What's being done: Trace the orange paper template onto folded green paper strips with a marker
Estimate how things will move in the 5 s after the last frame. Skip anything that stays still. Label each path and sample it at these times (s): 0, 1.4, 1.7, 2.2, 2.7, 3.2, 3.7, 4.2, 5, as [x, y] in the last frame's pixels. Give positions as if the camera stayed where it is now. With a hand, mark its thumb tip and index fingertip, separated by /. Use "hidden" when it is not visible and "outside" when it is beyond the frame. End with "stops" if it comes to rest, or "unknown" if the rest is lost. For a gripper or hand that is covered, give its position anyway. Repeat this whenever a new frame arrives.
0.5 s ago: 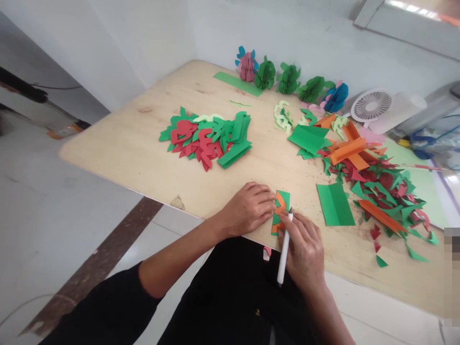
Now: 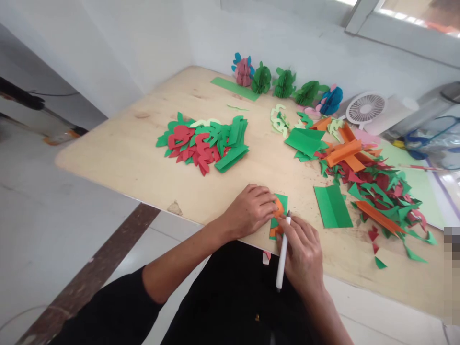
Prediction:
left hand: [275, 214]/[276, 211] [274, 213]/[274, 214] [275, 213]/[274, 213] [275, 213]/[273, 212] [275, 214]/[274, 210] [272, 223]/[274, 211] [274, 227]/[275, 211] [273, 226]/[275, 210] [271, 222]/[274, 214]

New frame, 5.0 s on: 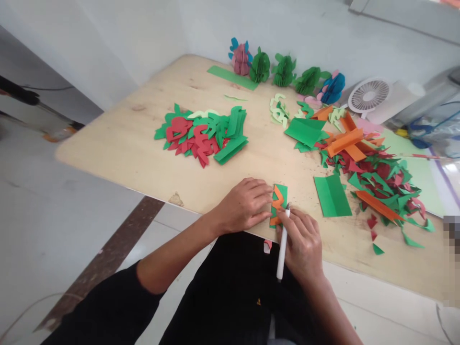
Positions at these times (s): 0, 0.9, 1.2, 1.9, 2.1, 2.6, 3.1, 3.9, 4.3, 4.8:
white marker pen: [283, 243] [283, 244] [283, 243] [284, 243] [284, 243] [287, 228] [283, 219] stops
right hand: [286, 227]/[275, 214] [286, 228]/[275, 212] [286, 228]/[275, 213] [286, 226]/[275, 213] [285, 226]/[275, 213] [285, 214]/[280, 199] [284, 206]/[279, 193] stops

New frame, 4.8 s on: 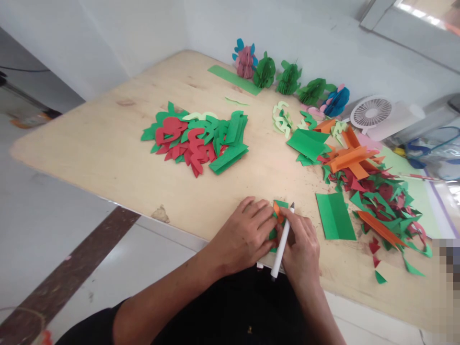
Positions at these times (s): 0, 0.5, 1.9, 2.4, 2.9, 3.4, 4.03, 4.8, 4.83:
white marker pen: [283, 241] [283, 242] [283, 243] [284, 243] [283, 243] [283, 243] [287, 255] stops
right hand: [284, 224]/[279, 211] [284, 225]/[278, 212] [285, 226]/[278, 212] [285, 226]/[278, 212] [285, 226]/[278, 213] [286, 226]/[277, 212] [288, 237]/[278, 222] stops

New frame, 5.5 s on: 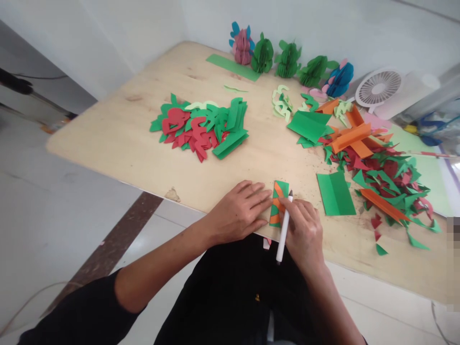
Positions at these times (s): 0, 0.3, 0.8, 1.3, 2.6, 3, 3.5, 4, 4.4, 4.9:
white marker pen: [285, 228] [285, 227] [284, 228] [285, 228] [311, 191] [310, 191] [310, 191] [308, 193] [308, 196] [312, 204]
left hand: [268, 219]/[274, 202] [267, 219]/[273, 203] [266, 219]/[274, 204] [272, 217]/[276, 201] [274, 216]/[281, 194] stops
right hand: [287, 213]/[278, 201] [287, 214]/[277, 201] [287, 213]/[276, 201] [287, 213]/[277, 201] [282, 183]/[283, 184] [281, 183]/[282, 183] [281, 183]/[281, 183] [281, 184]/[279, 184] [282, 187]/[280, 187] [285, 191]/[284, 192]

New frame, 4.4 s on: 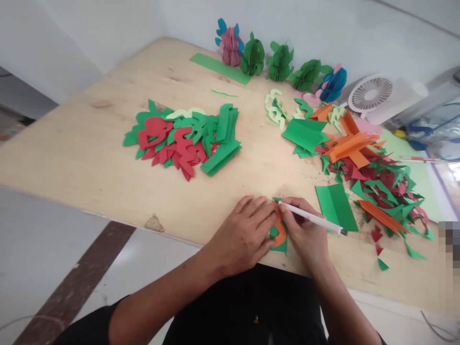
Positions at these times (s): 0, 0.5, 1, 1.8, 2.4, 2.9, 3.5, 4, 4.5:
white marker pen: [311, 217] [316, 226] [318, 236] [319, 248] [322, 247] [323, 246] [327, 254] [328, 262] [328, 270]
right hand: [282, 207]/[280, 206] [286, 212]/[283, 212] [289, 219]/[287, 219] [292, 228]/[289, 227] [290, 231]/[287, 230] [290, 231]/[287, 230] [294, 236]/[292, 236] [295, 241]/[293, 241] [296, 243]/[293, 244]

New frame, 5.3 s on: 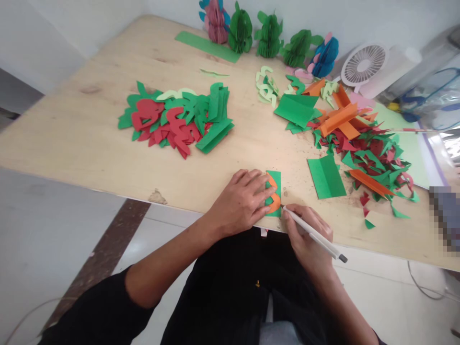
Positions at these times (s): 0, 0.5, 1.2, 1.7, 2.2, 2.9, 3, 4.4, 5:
white marker pen: [313, 233] [311, 239] [301, 239] [300, 239] [305, 239] [305, 239] [305, 239] [309, 236] [307, 235]
right hand: [287, 211]/[284, 215] [290, 215]/[282, 204] [284, 212]/[277, 204] [284, 213]/[278, 204] [285, 212]/[278, 203] [284, 213]/[278, 204] [285, 213]/[278, 204] [278, 220]/[276, 222] [278, 218]/[275, 221]

